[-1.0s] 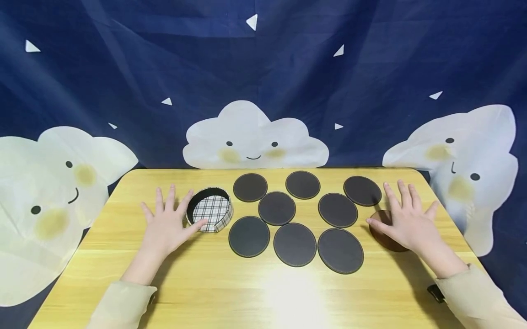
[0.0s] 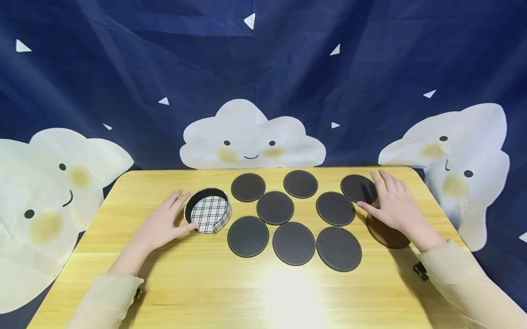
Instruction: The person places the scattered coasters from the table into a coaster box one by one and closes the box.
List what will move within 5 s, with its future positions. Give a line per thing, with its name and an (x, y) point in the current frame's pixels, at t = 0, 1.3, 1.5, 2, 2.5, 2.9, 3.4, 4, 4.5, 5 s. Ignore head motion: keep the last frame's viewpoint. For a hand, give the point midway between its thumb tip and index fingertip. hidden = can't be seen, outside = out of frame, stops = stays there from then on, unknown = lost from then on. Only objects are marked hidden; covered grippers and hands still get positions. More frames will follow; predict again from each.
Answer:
round black coaster: (358, 189) (358, 189) (359, 188) (358, 187) (359, 187) (358, 182) (341, 179) (314, 180) (284, 185) (257, 190)
right hand: (366, 188) (352, 186) (351, 187) (349, 188) (349, 187) (350, 182) (332, 177) (305, 179) (276, 186) (248, 192)

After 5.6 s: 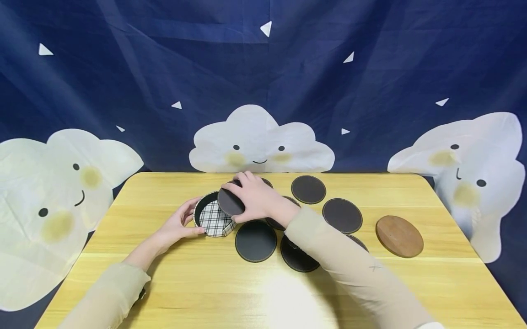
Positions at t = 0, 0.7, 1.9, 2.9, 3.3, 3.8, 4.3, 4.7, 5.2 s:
round black coaster: (235, 199) (215, 207) (215, 213) stops
round black coaster: (263, 185) (263, 185) (263, 185) (263, 185) (263, 185) (263, 185) (254, 190) stops
right hand: (226, 202) (205, 212) (203, 218) (210, 204) (224, 188) (236, 186) (242, 193) stops

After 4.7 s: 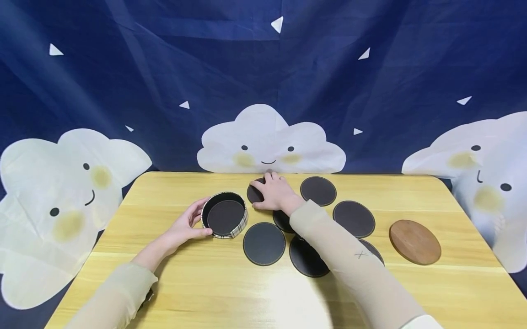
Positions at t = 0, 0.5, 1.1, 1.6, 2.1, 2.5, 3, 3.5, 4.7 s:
round black coaster: (263, 192) (262, 191) (260, 187) (242, 192) (226, 203) (221, 213) (220, 213) (221, 214) (224, 216)
right hand: (249, 194) (249, 195) (247, 189) (230, 195) (215, 206) (209, 216) (209, 219) (209, 220) (215, 229)

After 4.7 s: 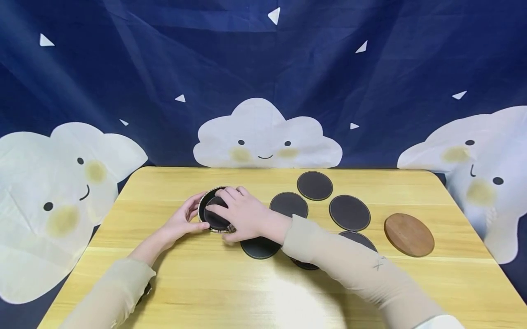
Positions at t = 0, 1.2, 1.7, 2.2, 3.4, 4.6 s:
round black coaster: (260, 241) (260, 241) (260, 238) (260, 237) (256, 223) (221, 204)
right hand: (212, 223) (243, 250) (244, 249) (244, 248) (241, 231) (206, 210)

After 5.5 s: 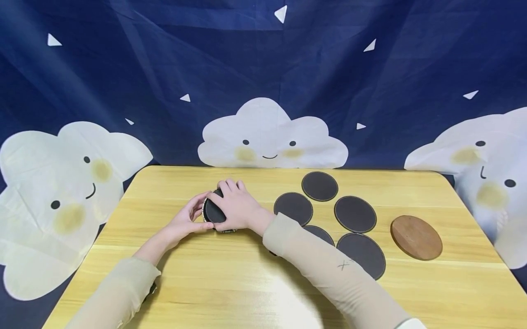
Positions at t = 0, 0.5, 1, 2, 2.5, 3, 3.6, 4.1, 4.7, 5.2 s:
round black coaster: (294, 208) (294, 208) (294, 208) (294, 208) (294, 208) (294, 208) (293, 210) (293, 211) (293, 208) (285, 201)
right hand: (208, 211) (208, 211) (209, 210) (233, 210) (258, 209) (275, 211) (277, 212) (277, 213) (279, 212) (271, 204)

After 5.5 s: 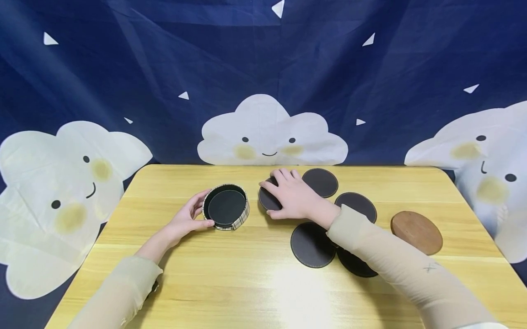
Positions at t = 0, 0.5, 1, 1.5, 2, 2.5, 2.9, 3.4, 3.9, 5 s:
round black coaster: (278, 195) (260, 190) (242, 193) (228, 199) (223, 204) stops
right hand: (263, 198) (245, 194) (226, 198) (214, 204) (209, 209) (209, 211) (209, 211) (209, 211) (213, 210) (255, 189)

